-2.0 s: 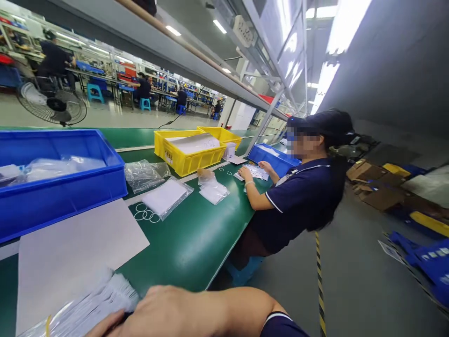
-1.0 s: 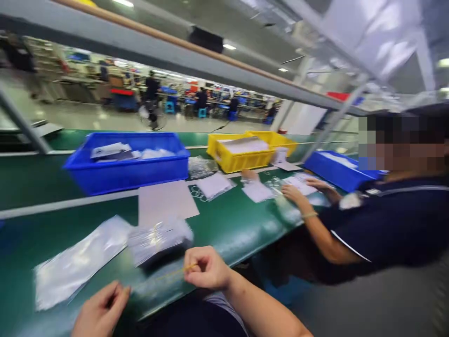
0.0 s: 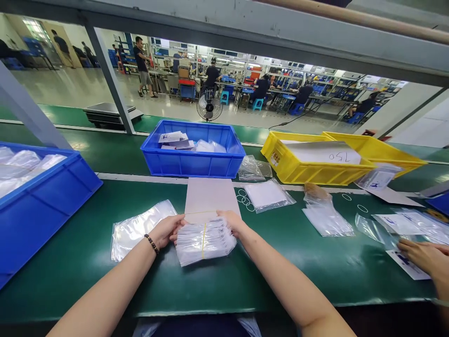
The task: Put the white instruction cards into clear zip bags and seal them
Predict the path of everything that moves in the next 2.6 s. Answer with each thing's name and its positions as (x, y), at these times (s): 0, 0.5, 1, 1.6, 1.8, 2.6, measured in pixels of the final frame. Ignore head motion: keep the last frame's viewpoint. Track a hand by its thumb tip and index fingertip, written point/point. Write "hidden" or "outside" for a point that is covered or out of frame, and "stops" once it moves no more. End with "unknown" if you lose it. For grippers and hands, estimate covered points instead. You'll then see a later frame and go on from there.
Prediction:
rubber-banded bundle of bagged cards: (204, 241) (206, 237) (192, 257) (195, 260) (195, 263) (160, 260)
left hand: (188, 215)/(188, 226) (191, 238)/(175, 223) (166, 280)/(166, 230) (188, 243)/(180, 224) (188, 229)/(178, 234) (142, 269)/(136, 232)
right hand: (213, 209)/(215, 220) (222, 260)/(214, 217) (205, 281)/(209, 223) (197, 236)/(206, 238) (195, 228)/(207, 237) (197, 236)/(188, 225)

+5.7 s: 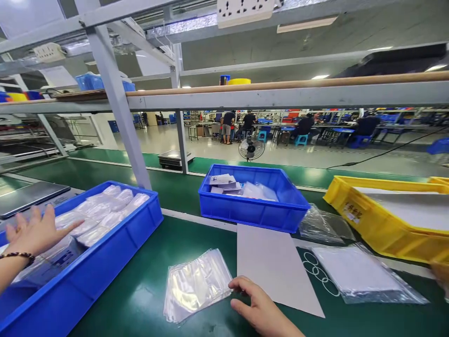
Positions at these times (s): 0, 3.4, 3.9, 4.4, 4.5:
thick stack of white instruction cards: (224, 184) (224, 173) (238, 247) outside outside
right hand: (235, 302)/(228, 292) (231, 179)/(227, 170) (261, 262)/(249, 260) (306, 327)/(285, 281) outside/(282, 298)

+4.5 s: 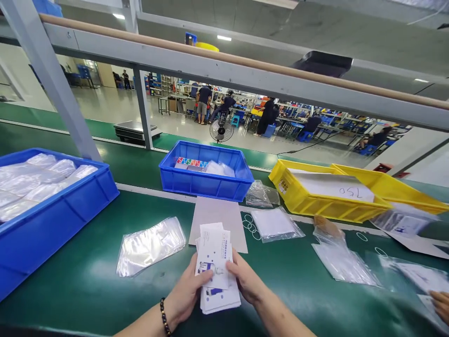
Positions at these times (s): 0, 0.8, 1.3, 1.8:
thick stack of white instruction cards: (217, 269) (226, 275) (230, 271) (225, 240)
left hand: (213, 271)/(214, 252) (213, 298)/(199, 242) (219, 286)/(218, 248) (207, 212)/(203, 202)
right hand: (227, 260)/(220, 241) (235, 298)/(242, 250) (238, 284)/(248, 248) (234, 232)/(237, 232)

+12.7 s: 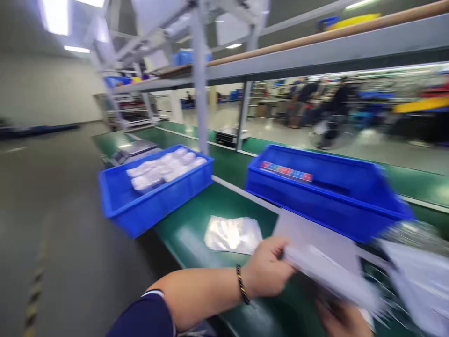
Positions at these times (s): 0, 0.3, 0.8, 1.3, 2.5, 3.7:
thick stack of white instruction cards: hidden (335, 286) (335, 286) (335, 286) (335, 286) (316, 263)
small pack of white instruction cards: (330, 276) (367, 237) (333, 217) (335, 217) (324, 218) (326, 218)
left hand: (303, 266)/(302, 264) (344, 226)/(346, 221) (323, 206)/(320, 205) (327, 201)/(323, 203) (308, 192)/(314, 202) (300, 246)/(296, 239)
right hand: (314, 291)/(312, 281) (346, 251)/(343, 247) (339, 223)/(339, 217) (350, 213)/(342, 211) (333, 219)/(334, 213) (337, 272)/(341, 263)

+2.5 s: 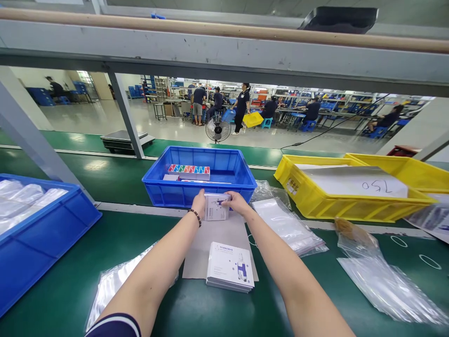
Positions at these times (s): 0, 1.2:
thick stack of white instruction cards: (230, 267) (216, 256)
left hand: (203, 188)/(209, 194) (199, 252)/(200, 241)
right hand: (222, 204)/(222, 198) (229, 254)/(233, 238)

